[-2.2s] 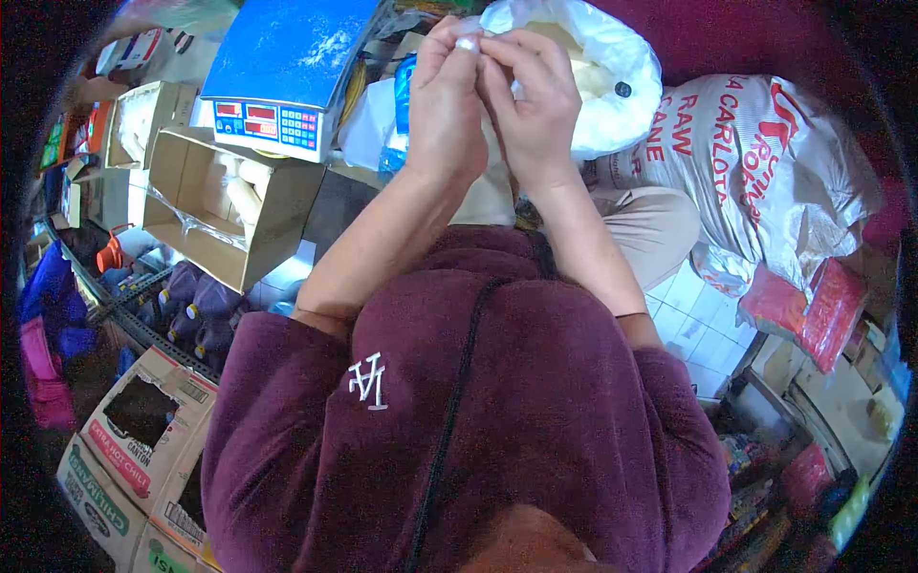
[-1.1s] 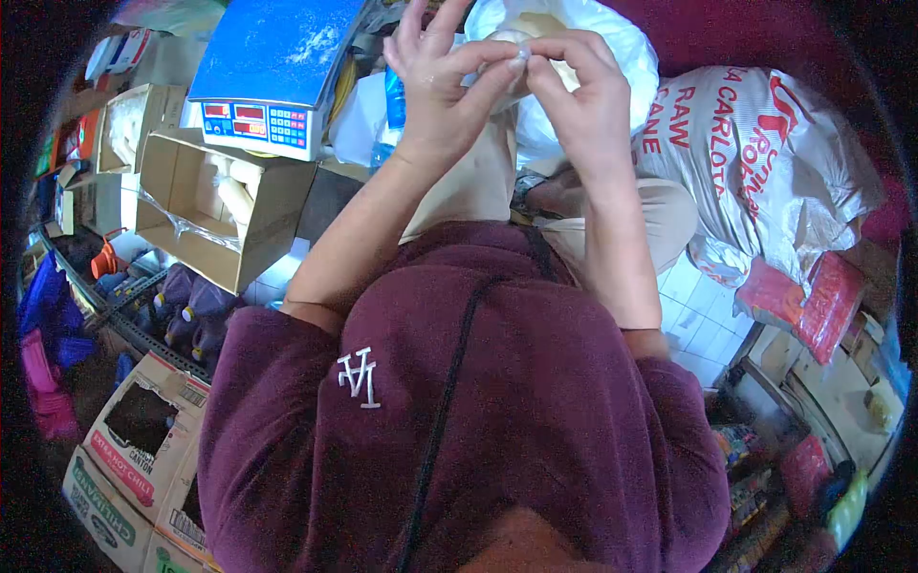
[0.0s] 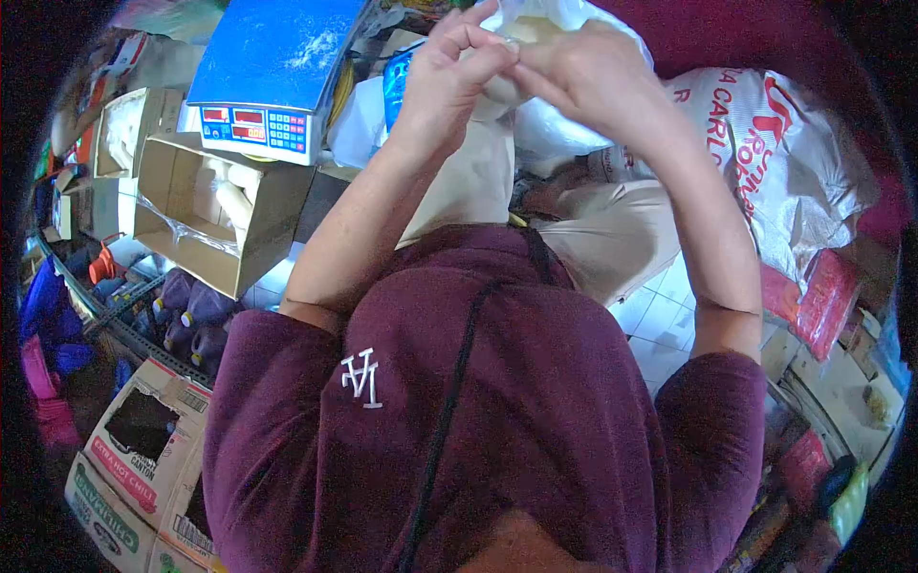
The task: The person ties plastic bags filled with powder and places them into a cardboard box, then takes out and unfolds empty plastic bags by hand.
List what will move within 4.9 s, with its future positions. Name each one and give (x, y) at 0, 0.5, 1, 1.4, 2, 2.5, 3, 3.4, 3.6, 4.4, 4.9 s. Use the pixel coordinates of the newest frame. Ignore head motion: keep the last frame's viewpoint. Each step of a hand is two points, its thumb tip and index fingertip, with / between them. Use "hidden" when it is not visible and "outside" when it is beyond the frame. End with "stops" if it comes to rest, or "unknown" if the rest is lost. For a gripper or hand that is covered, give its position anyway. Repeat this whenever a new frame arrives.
small plastic bag filled with powder: (498, 89) (502, 87) (506, 92) (288, 165) (198, 240) (235, 240) (233, 245) (233, 245) (233, 245) hidden hidden
blue printed ice bag packet: (397, 86) (397, 86) (397, 86) (397, 86) (397, 86) (397, 86) (397, 86) (412, 95) (416, 91) (603, 37) (725, 83)
left hand: (497, 58)/(508, 54) (482, 48)/(499, 32) (493, 83)/(497, 57) (338, 189)/(286, 141) (213, 240)/(200, 251) (220, 234)/(233, 239) (387, 141)/(385, 126) (405, 124)/(412, 114) (400, 104)/(405, 98) (632, 17)/(624, 19) (641, 48)/(650, 34)
right hand: (522, 80)/(538, 73) (515, 44)/(507, 71) (496, 50)/(494, 82) (259, 238)/(253, 211) (512, 123)/(506, 110) (569, 130)/(570, 117) (668, 131)/(668, 117) (679, 191)/(679, 180) (672, 186)/(674, 174) (712, 173)/(704, 153) (661, 136)/(620, 98)

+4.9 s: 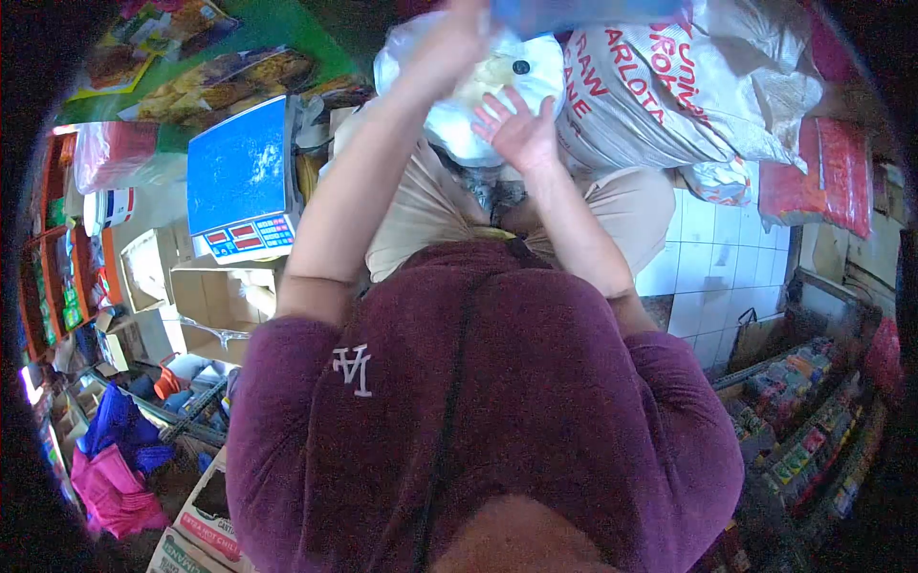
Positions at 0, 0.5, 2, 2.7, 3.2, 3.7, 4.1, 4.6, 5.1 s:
blue printed ice bag packet: (552, 11) (473, 9) (533, 39) (507, 46) (497, 49) (474, 42) (474, 50) (503, 66) (543, 86)
left hand: (459, 39)/(462, 21) outside outside outside (417, 56)/(461, 28) (484, 53)/(484, 41) (502, 77)/(494, 57) (434, 45)/(459, 36) (483, 64)/(486, 60)
right hand: (557, 94)/(507, 82) (611, 68)/(577, 54) (617, 99)/(601, 84) (616, 85)/(544, 70) (551, 88)/(540, 72) (547, 92)/(529, 98) (517, 92)/(507, 75) (549, 114)/(546, 102) (587, 122)/(587, 115)

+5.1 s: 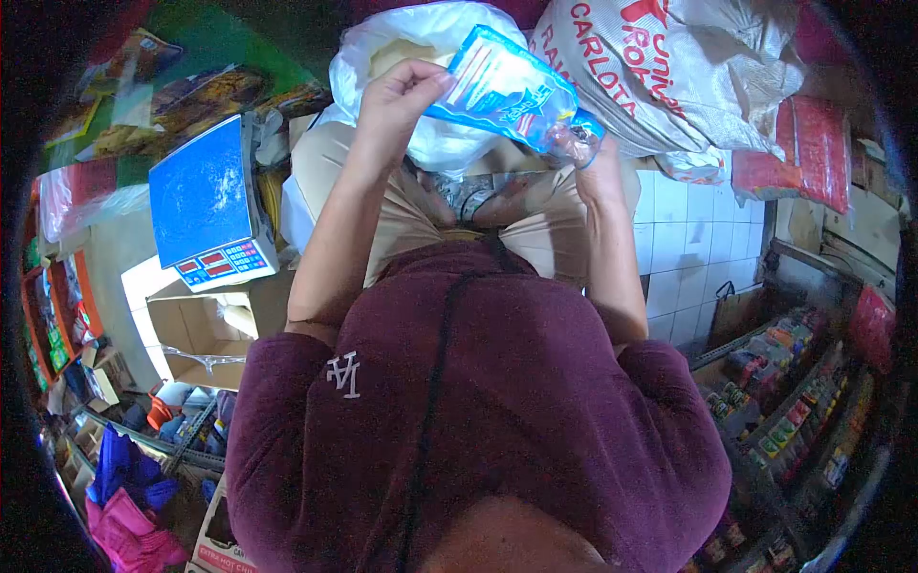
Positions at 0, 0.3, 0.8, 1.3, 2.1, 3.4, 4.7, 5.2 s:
blue printed ice bag packet: (509, 95) (488, 67) (388, 133) (375, 149) (451, 103) (377, 158) (297, 530) hidden
clear empty plastic bag: hidden (586, 119) (752, 120) (706, 75) hidden hidden hidden hidden
left hand: (442, 77)/(446, 71) (399, 67)/(399, 63) (322, 113)/(324, 100) (315, 133)/(316, 125) (369, 81)/(380, 68) (351, 167)/(351, 139) (265, 534)/(268, 529) (252, 521)/(258, 504)
right hand: (557, 129)/(557, 120) (614, 131)/(612, 131) (770, 148)/(769, 144) (706, 77)/(710, 82) (573, 114)/(554, 106) (443, 197)/(441, 176) (485, 118)/(479, 115) (497, 114)/(491, 112)

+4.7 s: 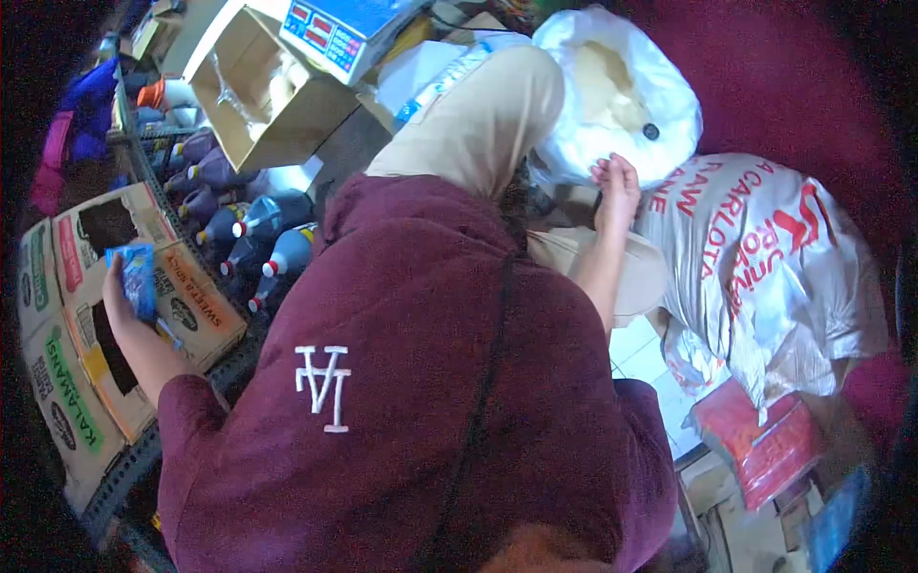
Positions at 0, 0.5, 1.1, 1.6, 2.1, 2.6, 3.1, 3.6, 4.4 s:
long blue-backed pack of plastic bags: (438, 86) (438, 86) (438, 86) (457, 83) (457, 81) (468, 67) (715, 183) (650, 253) (656, 225)
crumpled white sheet: (409, 74) (409, 74) (409, 74) (409, 74) (409, 74) (409, 74) (409, 74) (409, 74) (432, 80)
left hand: (115, 260)/(121, 258) (116, 236)/(135, 229) (322, 129)/(313, 107) (416, 106)/(416, 92) (425, 90)/(426, 95) (433, 50)/(441, 48) (483, 73)/(482, 71) (515, 56)/(524, 51) (429, 86)/(426, 86)
right hand: (614, 162)/(612, 156) (624, 169)/(621, 164) (662, 236)/(657, 217) (645, 406)/(656, 371) (670, 400)/(686, 393) (471, 61)/(478, 52) (722, 220)/(734, 227) (665, 290)/(673, 295) (672, 269)/(676, 273)

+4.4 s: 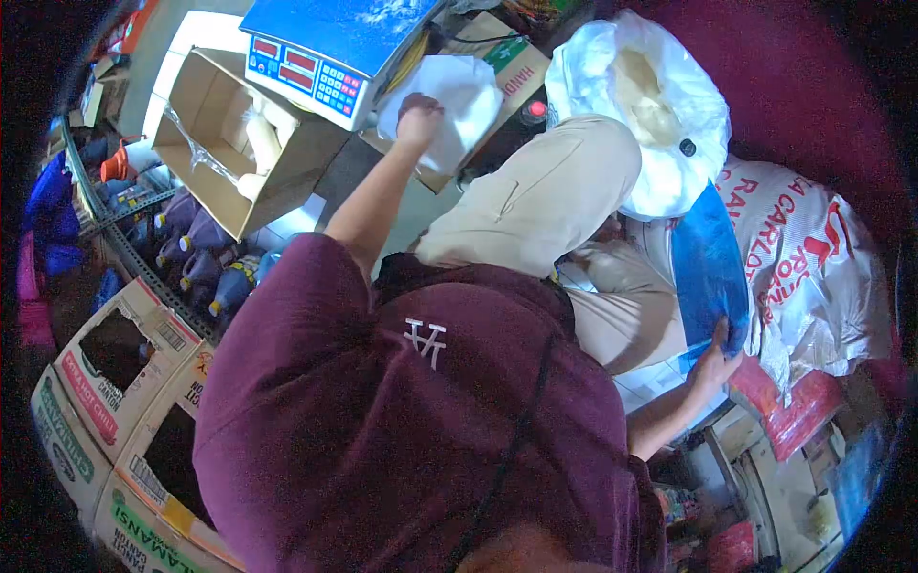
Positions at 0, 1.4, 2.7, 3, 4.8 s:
long blue-backed pack of plastic bags: (710, 272) (717, 263) (713, 248) (706, 235) (706, 253)
clear packet with blue print: hidden (446, 201) (469, 194) (440, 149) (472, 143)
crumpled white sheet: (448, 107) (486, 123) (440, 126) (440, 126) hidden
left hand: (442, 112)/(437, 111) (472, 112)/(475, 89) (456, 216)/(455, 209) (421, 164)/(430, 155) (446, 142)/(444, 125)
right hand: (725, 318)/(726, 314) (733, 318)/(740, 310) (733, 296)/(739, 291) (724, 284)/(729, 279) (727, 302)/(733, 294)

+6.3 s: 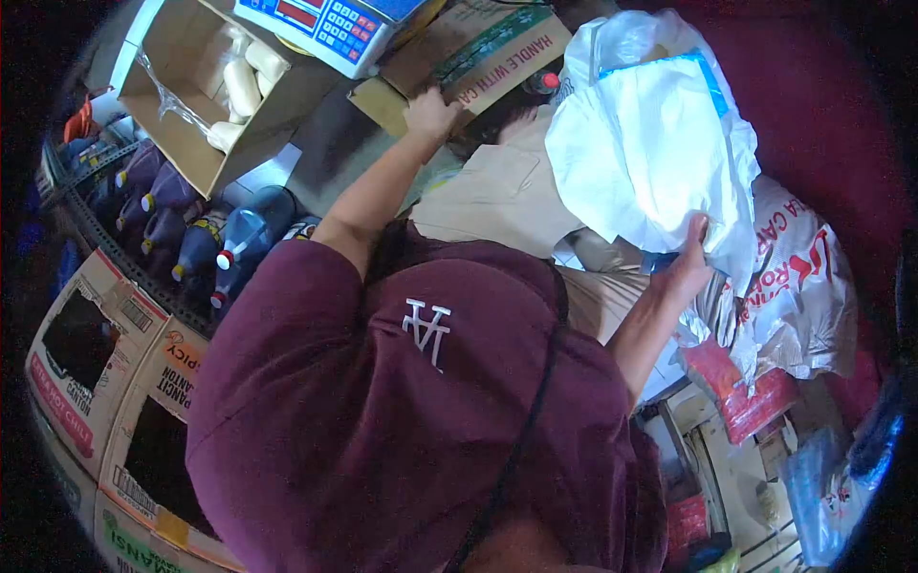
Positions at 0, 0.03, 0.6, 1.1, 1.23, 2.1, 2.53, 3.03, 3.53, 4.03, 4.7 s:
long blue-backed pack of plastic bags: (688, 158) (689, 159) (721, 174) (672, 241) (665, 183) (687, 239) (596, 210) (596, 209) (609, 214) (610, 213) hidden
clear packet with blue print: hidden hidden hidden hidden hidden (574, 60) (512, 162) (502, 160) (501, 155) (499, 155) hidden
crumpled white sheet: (645, 158) (646, 157) (671, 175) (656, 126) (658, 86) (569, 171) (574, 242) (554, 241) (537, 234) (539, 234) hidden
cardboard box with green tape: (470, 64) (472, 66) (472, 63) (467, 77) (465, 74) (488, 56) stops
shiny blue packet with red label: hidden hidden hidden (477, 71) (477, 71) (477, 71) (487, 72) (470, 76) (452, 69) (459, 68) (458, 102)
left hand: (458, 105)/(437, 91) (460, 107)/(440, 92) (475, 98)/(449, 78) (514, 116)/(516, 113) (511, 112)/(515, 109) (476, 54)/(479, 42) (497, 36)/(489, 27) (468, 62)/(466, 50) (419, 81)/(406, 72) (435, 62)/(422, 54) (450, 108)/(445, 109)
right hand: (698, 215)/(708, 210) (698, 215)/(709, 211) (714, 238)/(726, 236) (720, 182)/(733, 179) (706, 117)/(714, 109) (669, 193)/(673, 166) (659, 205)/(661, 181) (631, 216)/(633, 192) (613, 239)/(613, 213) (606, 245)/(603, 219) unknown

